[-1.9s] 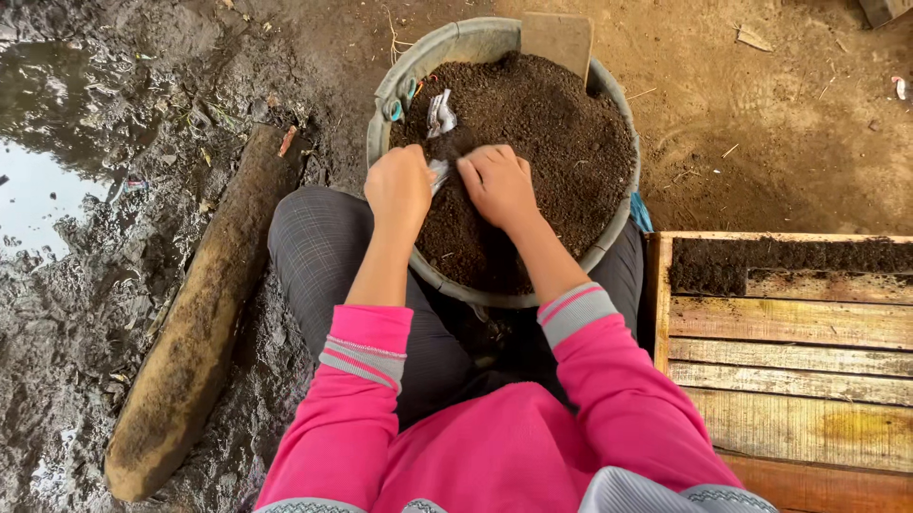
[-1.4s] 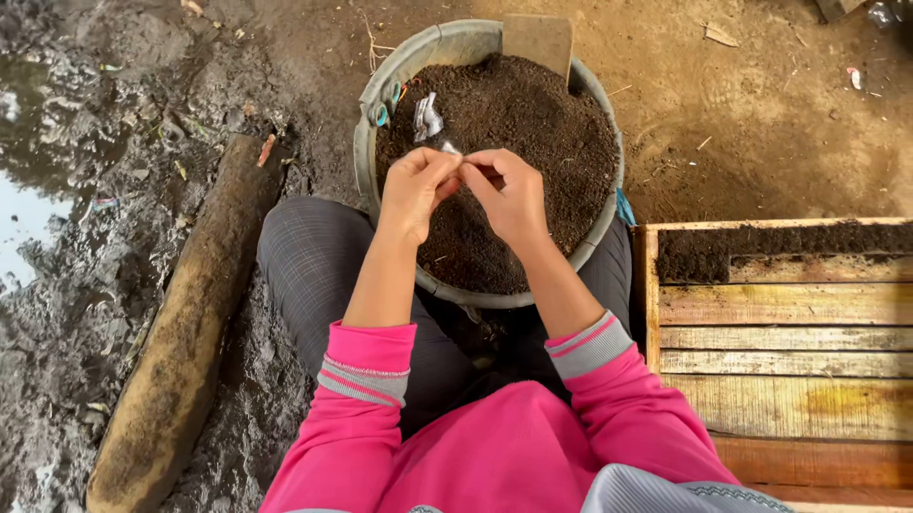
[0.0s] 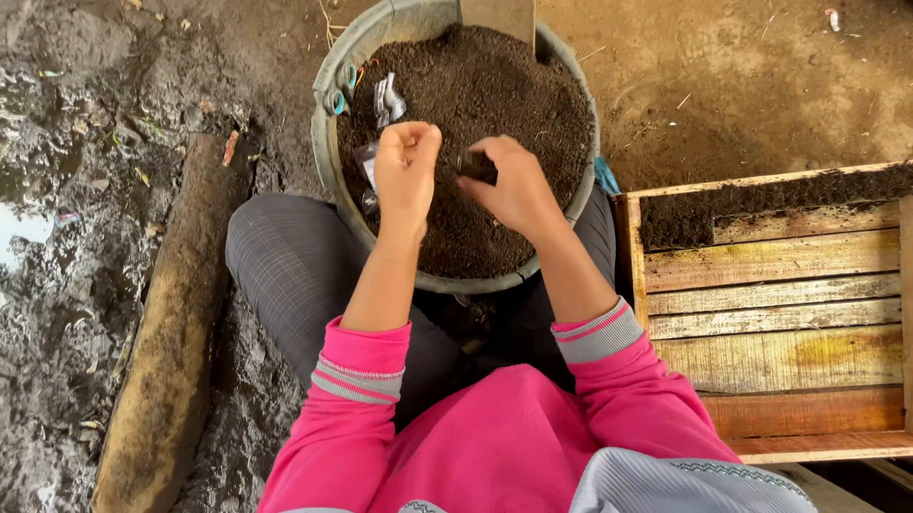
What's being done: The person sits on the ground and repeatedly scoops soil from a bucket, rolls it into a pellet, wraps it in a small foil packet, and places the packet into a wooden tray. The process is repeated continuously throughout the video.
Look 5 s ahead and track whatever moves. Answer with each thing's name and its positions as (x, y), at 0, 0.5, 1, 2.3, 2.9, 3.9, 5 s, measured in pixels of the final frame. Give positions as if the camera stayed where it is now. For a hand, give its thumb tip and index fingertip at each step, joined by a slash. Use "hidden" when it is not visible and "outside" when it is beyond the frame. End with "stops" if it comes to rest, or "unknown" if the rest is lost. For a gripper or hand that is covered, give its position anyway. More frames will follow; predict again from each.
small clear plastic seedling bag: (475, 167) (427, 159) (472, 177) (769, 233) (718, 229) hidden hidden
small clear plastic seedling bag: hidden hidden hidden hidden hidden (445, 130) (474, 139)
left hand: (434, 137)/(439, 138) (400, 124)/(430, 150) (462, 157)/(470, 165) (655, 263)/(656, 253) (601, 238)/(596, 230) (445, 135)/(436, 147) (455, 144)/(456, 124)
right hand: (459, 182)/(466, 155) (446, 205)/(465, 200) (508, 79)/(501, 110) (743, 235)/(762, 235) (716, 231)/(730, 217) (459, 142)/(460, 136) (534, 129)/(517, 128)

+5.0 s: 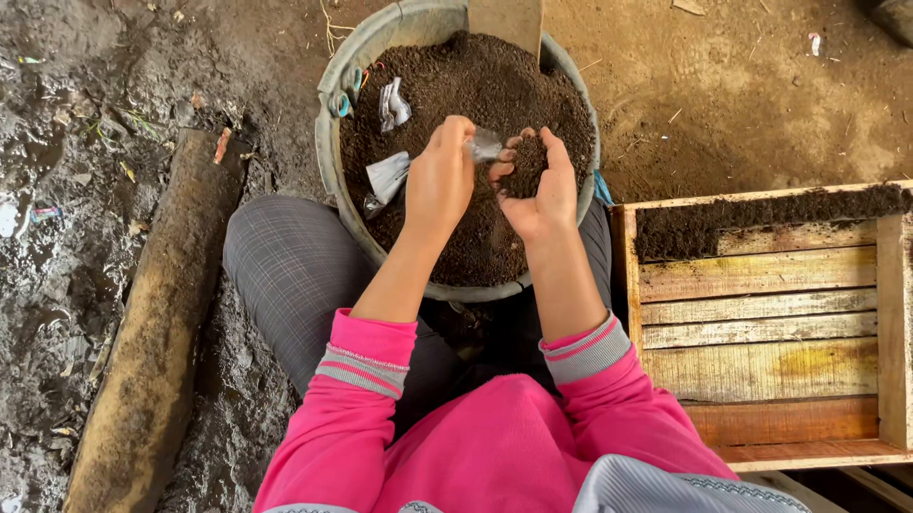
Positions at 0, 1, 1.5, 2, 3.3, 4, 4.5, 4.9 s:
small clear plastic seedling bag: (484, 145) (463, 141) (490, 163) (467, 157) (473, 170) (499, 181) (810, 292) (729, 239)
left hand: (464, 149)/(467, 129) (448, 142)/(458, 143) (480, 183)/(482, 166) (429, 132)/(451, 150) (459, 148)/(477, 163) (466, 137)/(453, 115) (664, 292)/(677, 270) (663, 332)/(684, 304)
right hand: (541, 138)/(525, 135) (458, 175)/(466, 175) (519, 121)/(507, 117) (454, 159)/(464, 133) (513, 98)/(506, 116) (494, 196)/(493, 167) (786, 294)/(809, 294) (718, 252)/(728, 246)

